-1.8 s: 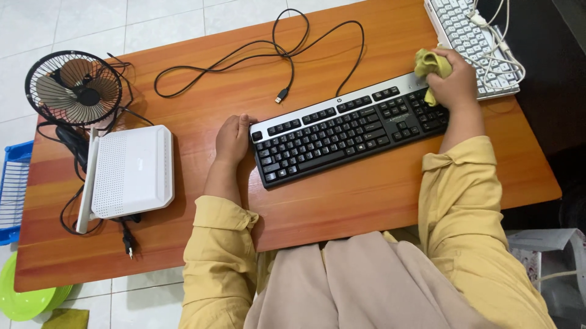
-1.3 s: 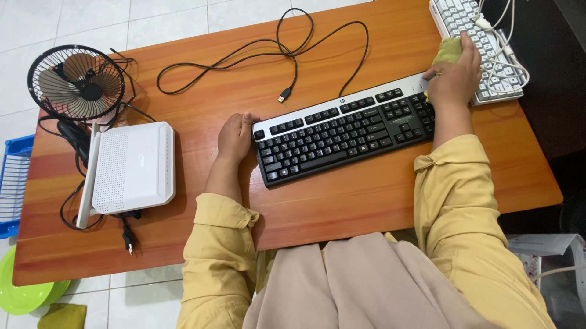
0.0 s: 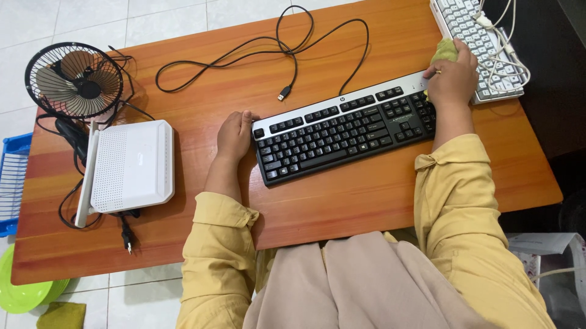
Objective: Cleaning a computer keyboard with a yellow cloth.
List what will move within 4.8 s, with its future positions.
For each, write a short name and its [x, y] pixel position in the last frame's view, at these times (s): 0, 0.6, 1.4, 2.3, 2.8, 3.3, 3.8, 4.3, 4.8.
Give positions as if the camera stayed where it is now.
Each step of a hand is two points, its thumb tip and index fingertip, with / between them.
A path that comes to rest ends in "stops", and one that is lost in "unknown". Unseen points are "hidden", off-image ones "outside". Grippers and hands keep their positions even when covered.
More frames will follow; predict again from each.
yellow cleaning cloth: [444, 54] [444, 54] [446, 52] [421, 66] [418, 67] [419, 66] stops
right hand: [433, 74]/[426, 79] [439, 75]/[425, 78] [442, 73]/[429, 77] [426, 83]/[412, 86] [424, 85]/[407, 87] [423, 82]/[405, 82] [401, 90]/[405, 80] [401, 94]/[405, 79] [416, 77]/[422, 55]

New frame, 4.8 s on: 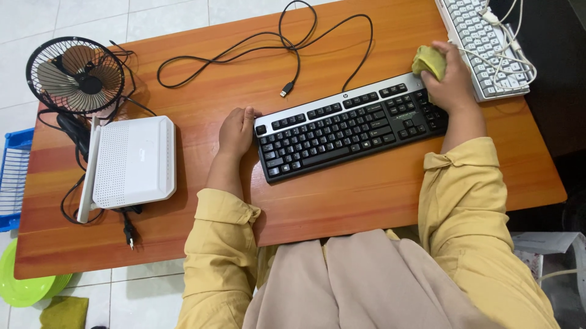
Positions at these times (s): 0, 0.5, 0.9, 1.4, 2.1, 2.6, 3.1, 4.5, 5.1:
yellow cleaning cloth: [428, 62] [428, 71] [430, 62] [432, 69] [370, 83] [290, 109] [373, 83] [271, 146] [352, 144]
right hand: [420, 74]/[427, 52] [413, 91]/[416, 85] [416, 83]/[424, 70] [413, 91]/[412, 79] [368, 94]/[364, 79] [300, 124]/[282, 118] [391, 97]/[369, 84] [281, 173]/[256, 163] [366, 175]/[337, 165]

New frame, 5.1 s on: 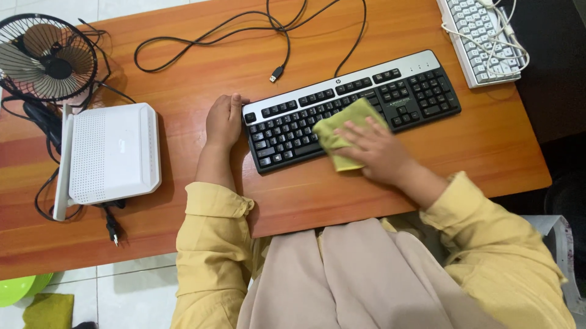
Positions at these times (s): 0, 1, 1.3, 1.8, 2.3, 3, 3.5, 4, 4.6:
yellow cleaning cloth: [349, 132] [473, 100] [474, 97] [470, 93] [433, 99] [399, 83] [378, 85] [342, 90] [308, 95]
black and silver keyboard: [350, 112] [350, 112] [354, 110] [351, 105] [313, 119] [315, 119] [311, 117] [311, 118] [330, 115]
left hand: [237, 93]/[246, 104] [286, 127]/[261, 96] [305, 140]/[277, 100] [311, 150]/[277, 101] [315, 153]/[284, 102] [314, 150]/[286, 104] [225, 99]/[199, 104] [226, 96]/[205, 109] [225, 92]/[223, 107]
right hand: [363, 163]/[334, 154] [454, 114]/[463, 100] [457, 114]/[465, 97] [459, 109]/[459, 100] [433, 110]/[430, 102] [378, 92]/[375, 83] [342, 95]/[344, 94] [306, 102]/[306, 100] [273, 114]/[273, 109]

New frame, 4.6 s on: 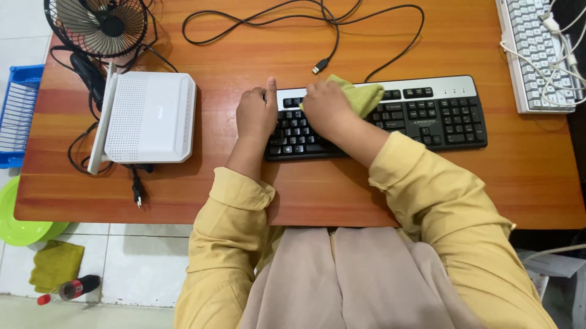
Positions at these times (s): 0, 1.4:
yellow cleaning cloth: [352, 96] [434, 105]
right hand: [313, 109]/[314, 104] [412, 102]/[418, 98]

